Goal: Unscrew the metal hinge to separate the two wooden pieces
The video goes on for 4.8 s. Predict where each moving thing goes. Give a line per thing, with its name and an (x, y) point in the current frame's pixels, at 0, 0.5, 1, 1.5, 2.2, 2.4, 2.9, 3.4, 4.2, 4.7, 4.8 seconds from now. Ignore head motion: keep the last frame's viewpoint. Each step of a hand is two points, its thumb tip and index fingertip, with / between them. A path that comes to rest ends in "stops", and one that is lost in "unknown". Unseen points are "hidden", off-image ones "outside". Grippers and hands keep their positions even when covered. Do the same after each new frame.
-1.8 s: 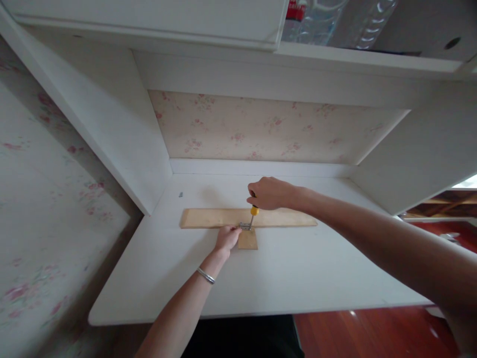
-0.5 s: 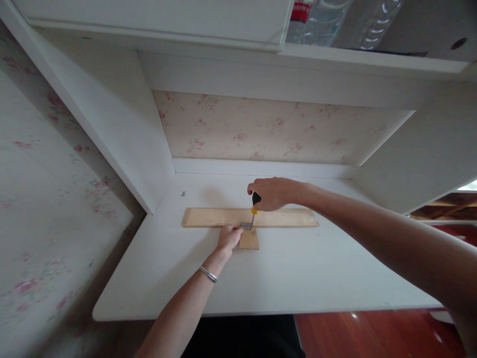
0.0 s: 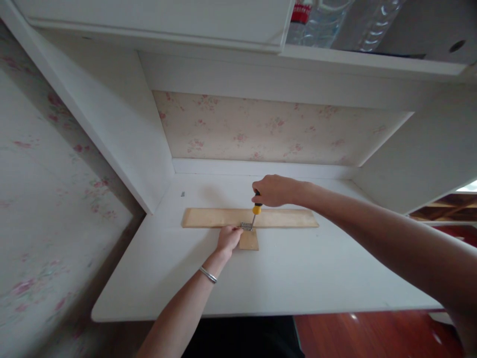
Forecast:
right hand: (255, 201)/(258, 196) (255, 209)/(247, 193) (255, 200)/(256, 194) (258, 208)/(248, 196) (256, 209)/(248, 194) (253, 199)/(256, 195) (256, 207)/(251, 195) (257, 204)/(252, 197) (257, 201)/(253, 195) stops

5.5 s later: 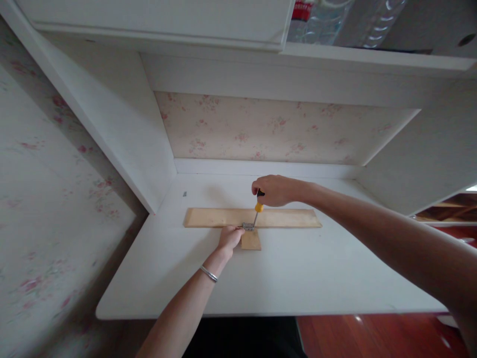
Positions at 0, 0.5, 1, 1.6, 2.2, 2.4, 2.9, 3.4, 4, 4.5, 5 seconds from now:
yellow and black screwdriver: (259, 207) (258, 207) (258, 208) (258, 207) (260, 211) (260, 208) (257, 208) (259, 206) (259, 206) (261, 208) (275, 208)
right hand: (260, 200)/(255, 195) (257, 196)/(258, 195) (258, 197)/(252, 192) (257, 197)/(257, 194) (258, 202)/(256, 193) (262, 203)/(253, 197) (256, 201)/(255, 195) (259, 200)/(254, 196) (260, 199)/(257, 196) (265, 204)/(257, 197) (290, 201)/(279, 206)

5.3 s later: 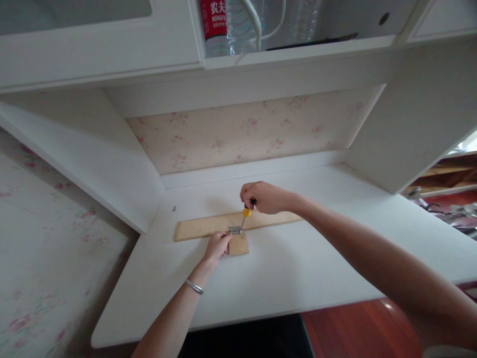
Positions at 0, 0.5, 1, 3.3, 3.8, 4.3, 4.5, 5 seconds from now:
yellow and black screwdriver: (247, 212) (244, 212) (238, 213) (248, 223) stops
left hand: (232, 236)/(233, 241) (232, 235)/(231, 241) (231, 237)/(232, 239) (240, 230)/(237, 234) (238, 223)/(233, 232) (235, 234)/(237, 235) (234, 232)/(235, 234) (215, 216)/(214, 219)
right hand: (261, 204)/(254, 211) (257, 204)/(247, 209) (236, 213)/(230, 201) (241, 234)/(245, 234) stops

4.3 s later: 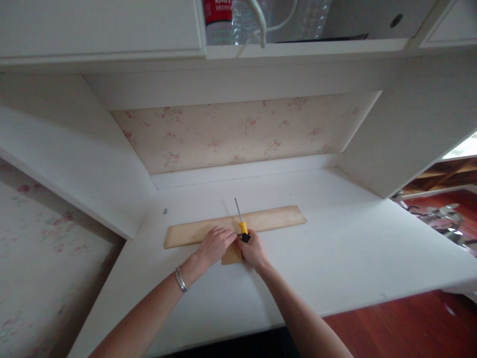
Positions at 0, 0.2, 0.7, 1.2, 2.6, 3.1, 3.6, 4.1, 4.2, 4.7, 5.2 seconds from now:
yellow and black screwdriver: (243, 228) (244, 227) (243, 229) (251, 235) (249, 227) (230, 223) (224, 225) (213, 223) (213, 222) stops
left hand: (231, 241)/(234, 241) (231, 239)/(232, 240) (211, 221)/(210, 225) (155, 215)/(153, 218) (217, 244)/(224, 237) stops
right hand: (238, 239)/(241, 237) (238, 238)/(242, 237) (239, 240)/(241, 238) (246, 246)/(248, 247) (256, 217)/(262, 214) (232, 211)/(239, 210) (227, 213)/(232, 211) (211, 218)/(208, 206) (208, 211)/(214, 203) (207, 221)/(202, 208) (190, 206)/(204, 198)

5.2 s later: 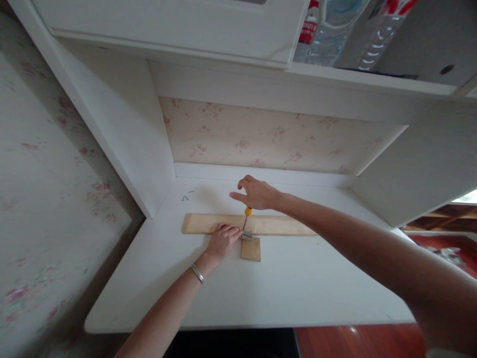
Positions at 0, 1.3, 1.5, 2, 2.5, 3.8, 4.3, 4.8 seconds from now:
yellow and black screwdriver: (248, 211) (250, 202) (265, 203) (309, 244) (305, 249) stops
small metal hinge: (247, 236) (247, 236) (247, 236) (249, 235) (249, 235) (247, 234) (244, 230) (239, 229)
left hand: (237, 237)/(243, 234) (238, 237)/(245, 234) (237, 233)/(242, 232) (248, 230)/(246, 235) (249, 229)/(246, 231) (249, 228)/(245, 232) (246, 219)/(241, 227) (247, 219)/(241, 223)
right hand: (232, 195)/(240, 191) (261, 198)/(251, 199) (278, 202)/(274, 198) (323, 253)/(326, 252) (318, 258)/(319, 259) (314, 259)/(315, 259) stops

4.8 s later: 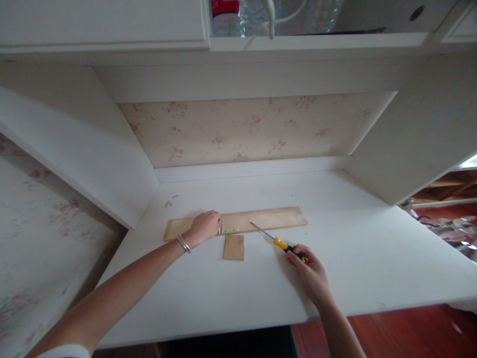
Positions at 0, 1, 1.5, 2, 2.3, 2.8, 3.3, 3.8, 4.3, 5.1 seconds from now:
yellow and black screwdriver: (280, 243) (279, 243) (274, 245) (274, 244) (273, 243) (272, 242) stops
small metal hinge: (221, 230) (220, 226) (220, 226) (220, 226) (219, 225) (213, 220) (197, 211) (178, 204) stops
left hand: (222, 219)/(218, 224) (209, 216)/(212, 217) (175, 207)/(175, 209) (182, 200)/(183, 202) (219, 227)/(219, 219) (213, 221)/(215, 218) (198, 206)/(200, 207) (176, 195)/(178, 195) (174, 194)/(176, 197) (171, 201)/(176, 205)
right hand: (290, 253)/(294, 253) (289, 253)/(294, 252) (282, 256)/(284, 248) (280, 254)/(283, 247) (279, 253)/(283, 246) (279, 252)/(282, 245) (278, 251)/(281, 244) stops

